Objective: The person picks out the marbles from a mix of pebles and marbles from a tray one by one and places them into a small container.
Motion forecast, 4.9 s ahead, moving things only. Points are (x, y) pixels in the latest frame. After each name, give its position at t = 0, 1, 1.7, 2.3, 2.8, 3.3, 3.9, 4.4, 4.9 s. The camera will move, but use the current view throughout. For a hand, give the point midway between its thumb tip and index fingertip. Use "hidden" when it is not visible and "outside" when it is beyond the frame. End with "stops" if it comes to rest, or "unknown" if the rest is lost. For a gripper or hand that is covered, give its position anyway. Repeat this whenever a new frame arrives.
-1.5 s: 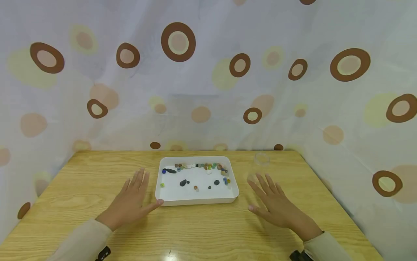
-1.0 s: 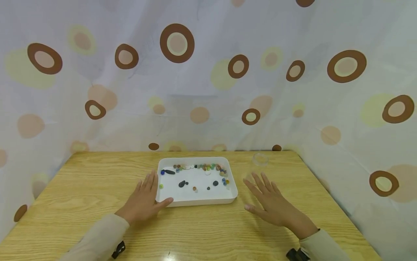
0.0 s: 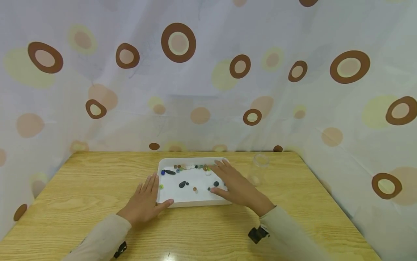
light green marble: (161, 186) (161, 186) (162, 187) (179, 177) (227, 161) (263, 156) (264, 157) (253, 177) (253, 177)
right hand: (215, 177) (171, 184) (168, 186) (185, 177) (231, 161) (265, 155) (267, 157) (266, 157) (264, 155)

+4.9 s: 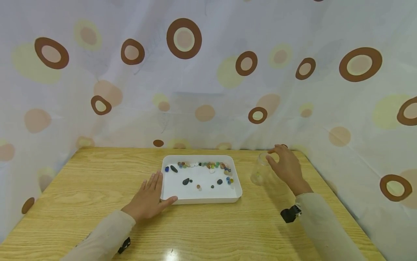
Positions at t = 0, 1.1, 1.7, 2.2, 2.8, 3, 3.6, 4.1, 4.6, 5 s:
dark blue marble: (167, 170) (167, 170) (167, 170) (167, 170) (166, 174) (166, 176) (177, 174) (195, 169) (229, 155) (262, 151)
right hand: (269, 154) (186, 167) (175, 170) (174, 170) (173, 173) (173, 174) (183, 172) (201, 169) (233, 156) (264, 152)

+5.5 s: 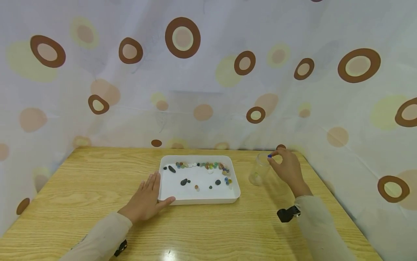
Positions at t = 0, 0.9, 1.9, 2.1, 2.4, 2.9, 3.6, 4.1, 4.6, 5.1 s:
dark blue marble: (270, 156) (261, 180) stops
light blue marble: (227, 183) (227, 183) (227, 183) (227, 183) (227, 183) (227, 183) (227, 183) (227, 183) (226, 180) (232, 167)
right hand: (272, 156) (272, 156) (256, 158) (243, 165) (231, 178) (230, 182) (231, 181) (231, 182) (231, 179) (237, 167)

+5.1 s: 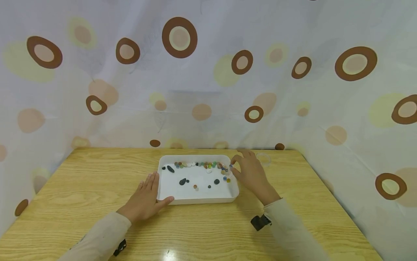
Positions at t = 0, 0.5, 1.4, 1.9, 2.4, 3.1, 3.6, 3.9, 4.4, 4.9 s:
light blue marble: (231, 166) (257, 153) (266, 157) (253, 181) stops
right hand: (235, 166) (260, 154) (269, 157) (269, 157) (265, 154) (247, 158) (231, 172) (228, 175) stops

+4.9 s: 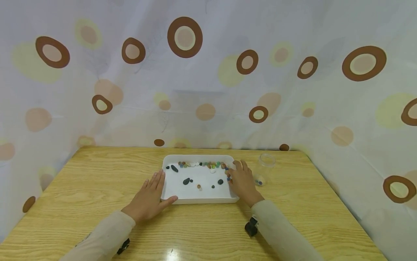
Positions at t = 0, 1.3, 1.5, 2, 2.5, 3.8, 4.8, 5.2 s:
light blue marble: (229, 178) (255, 159) (264, 157) (268, 158) (259, 175) stops
right hand: (232, 178) (258, 159) (265, 157) (269, 157) (269, 157) (256, 152) (231, 166) (231, 167)

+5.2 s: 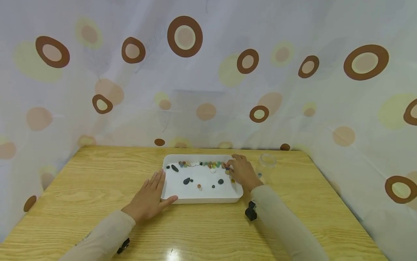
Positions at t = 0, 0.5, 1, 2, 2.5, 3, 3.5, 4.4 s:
gray-blue marble: (230, 169) (229, 169) (228, 168) (256, 154) (268, 156) (269, 157) (263, 181) (263, 181)
right hand: (231, 167) (231, 168) (231, 169) (257, 154) (270, 156) (271, 157) (271, 157) (267, 156)

